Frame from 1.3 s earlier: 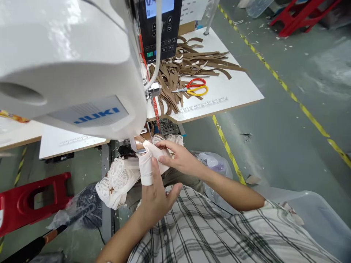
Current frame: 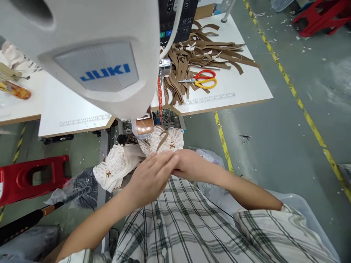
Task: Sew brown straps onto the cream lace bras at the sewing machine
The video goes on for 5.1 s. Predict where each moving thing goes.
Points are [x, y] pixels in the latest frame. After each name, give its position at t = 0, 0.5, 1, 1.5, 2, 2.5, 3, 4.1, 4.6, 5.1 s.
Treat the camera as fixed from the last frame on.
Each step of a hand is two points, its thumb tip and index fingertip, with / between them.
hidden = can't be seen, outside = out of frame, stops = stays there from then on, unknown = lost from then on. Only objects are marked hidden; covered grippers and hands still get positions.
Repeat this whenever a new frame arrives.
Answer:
red and yellow scissors: [201, 80] [201, 80] [201, 80] [196, 80] [197, 143] [166, 159] [167, 162] [205, 74] stops
cream lace bra: [163, 145] [155, 146] [155, 143] [162, 141] [153, 147] [152, 146] [149, 147] [149, 149] [157, 147] [142, 146]
left hand: [163, 171]/[173, 160] [155, 153]/[158, 160] [149, 150]/[153, 159] [146, 147]/[145, 157] [143, 147]/[145, 157] [145, 151]/[146, 157] [141, 149]/[143, 156] [140, 147]/[143, 157] [151, 163]/[161, 146] unknown
right hand: [166, 167]/[165, 168] [160, 152]/[153, 151] [154, 153]/[152, 153] [204, 80]/[198, 72] [197, 148]/[192, 137] [171, 163]/[167, 154] [172, 169]/[165, 156] [178, 122]/[177, 108] [171, 130]/[175, 135] [150, 128]/[154, 132]

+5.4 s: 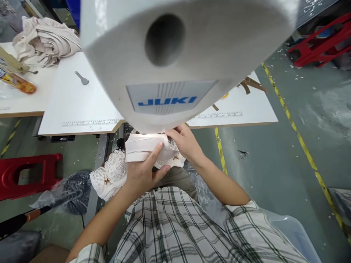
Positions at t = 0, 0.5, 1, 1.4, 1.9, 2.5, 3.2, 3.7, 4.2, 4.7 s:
cream lace bra: [154, 150] [153, 147] [155, 149] [155, 148] [155, 149] [155, 149] [160, 149] [162, 148] [172, 156] [178, 157]
left hand: [167, 169]/[161, 145] [163, 162]/[157, 138] [161, 158]/[154, 138] [161, 157]/[154, 136] [161, 157]/[154, 137] [162, 157]/[155, 136] [161, 155]/[149, 134] [161, 154]/[147, 132] [180, 189]/[165, 161] [165, 183]/[173, 174]
right hand: [165, 130]/[164, 129] [159, 119]/[159, 123] [160, 119]/[164, 123] [160, 118]/[168, 122] [161, 118]/[170, 122] [171, 137]/[172, 134] [172, 151]/[173, 144] [174, 152]/[173, 144] [175, 158]/[177, 165] [171, 180]/[175, 184]

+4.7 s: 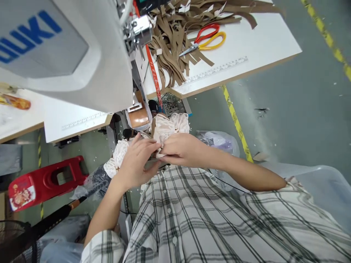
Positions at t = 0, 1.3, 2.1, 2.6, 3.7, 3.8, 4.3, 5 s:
cream lace bra: [167, 131] [172, 140] [188, 123] [168, 131] [167, 125] stops
cream lace bra: hidden hidden hidden hidden [253, 212] [269, 209] [184, 154] [194, 148]
left hand: [156, 159]/[161, 150] [127, 148]/[127, 148] [107, 141]/[109, 141] [166, 146]/[163, 135] [209, 188]/[212, 175] [215, 173]/[210, 168] [173, 155]/[169, 162] [188, 154]/[186, 144]
right hand: [161, 156]/[168, 158] [211, 135]/[210, 132] unknown

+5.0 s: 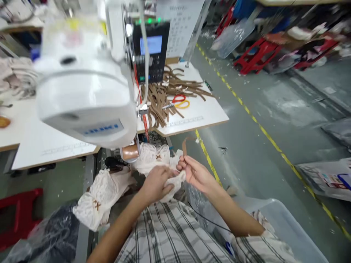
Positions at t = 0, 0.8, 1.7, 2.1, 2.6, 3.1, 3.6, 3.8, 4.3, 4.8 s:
cream lace bra: [174, 180] [153, 173] [150, 187] [151, 184] [161, 190] [159, 192] [149, 186] [147, 185] [147, 180] [144, 182]
brown strap: [185, 148] [193, 129] [161, 158] [161, 157] [167, 157] [161, 160] [159, 159] [155, 160] [153, 164] [151, 168]
left hand: [169, 186]/[168, 176] [117, 171]/[117, 168] [147, 177]/[146, 179] [143, 176]/[146, 176] [143, 180]/[145, 181] [146, 178]/[142, 182] [138, 172]/[141, 173] [136, 172]/[139, 171] [140, 177]/[142, 176] [139, 174]/[141, 170]
right hand: [185, 154]/[183, 157] [197, 124]/[194, 129] [151, 177]/[152, 179] [150, 167]/[151, 169] [150, 188]/[147, 189] [147, 183]/[149, 188] [144, 176]/[140, 180] [144, 173]/[141, 175] [147, 167]/[154, 171] [145, 173]/[145, 176]

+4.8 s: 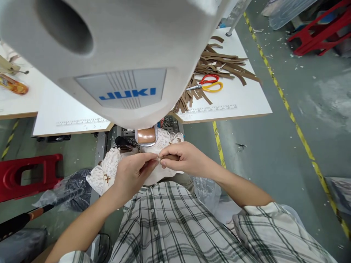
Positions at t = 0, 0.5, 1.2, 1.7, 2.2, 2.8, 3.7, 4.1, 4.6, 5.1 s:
cream lace bra: [160, 170] [159, 158] [151, 155] [155, 153] [160, 146] [163, 145] [157, 146] [155, 154] [127, 173] [141, 166]
brown strap: [169, 156] [159, 137] hidden hidden hidden hidden hidden hidden [128, 153] [136, 159]
left hand: [155, 160]/[157, 157] [144, 147]/[144, 143] [132, 146]/[142, 139] [138, 149]/[147, 139] [141, 143]/[144, 138] [141, 142]/[145, 138] [139, 144]/[141, 136] [143, 156]/[146, 151] [113, 161]/[118, 162] [133, 156]/[136, 158]
right hand: [162, 161]/[160, 164] [154, 142]/[160, 147] [152, 139]/[146, 133] [157, 139]/[152, 128] [155, 127]/[148, 126] [154, 125]/[145, 121] [153, 130]/[149, 122] [159, 150]/[163, 155] [126, 151]/[125, 149] [140, 165]/[139, 162]

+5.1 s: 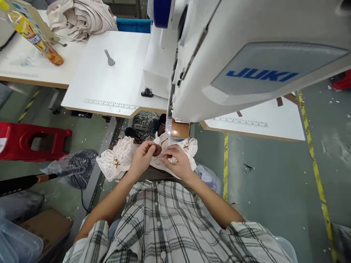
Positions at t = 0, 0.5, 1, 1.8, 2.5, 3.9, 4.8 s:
red and yellow scissors: hidden hidden [237, 90] [265, 125] [188, 165] [246, 98] [246, 98]
cream lace bra: [162, 157] [173, 160] [188, 157] [187, 163] [175, 164] [187, 159] [197, 144]
brown strap: [158, 149] [164, 152] [178, 142] [181, 147] [173, 152] [169, 145] hidden
left hand: [157, 146]/[158, 148] [166, 147]/[164, 153] [173, 146]/[167, 153] [173, 147]/[171, 152] [169, 148]/[167, 155] [157, 140]/[158, 139] [181, 141]/[182, 134]
right hand: [161, 156]/[160, 153] [165, 150]/[164, 148] [248, 94]/[242, 82] [257, 131]/[262, 118] [190, 170]/[188, 160] [224, 118]/[222, 113] [194, 117]/[196, 119]

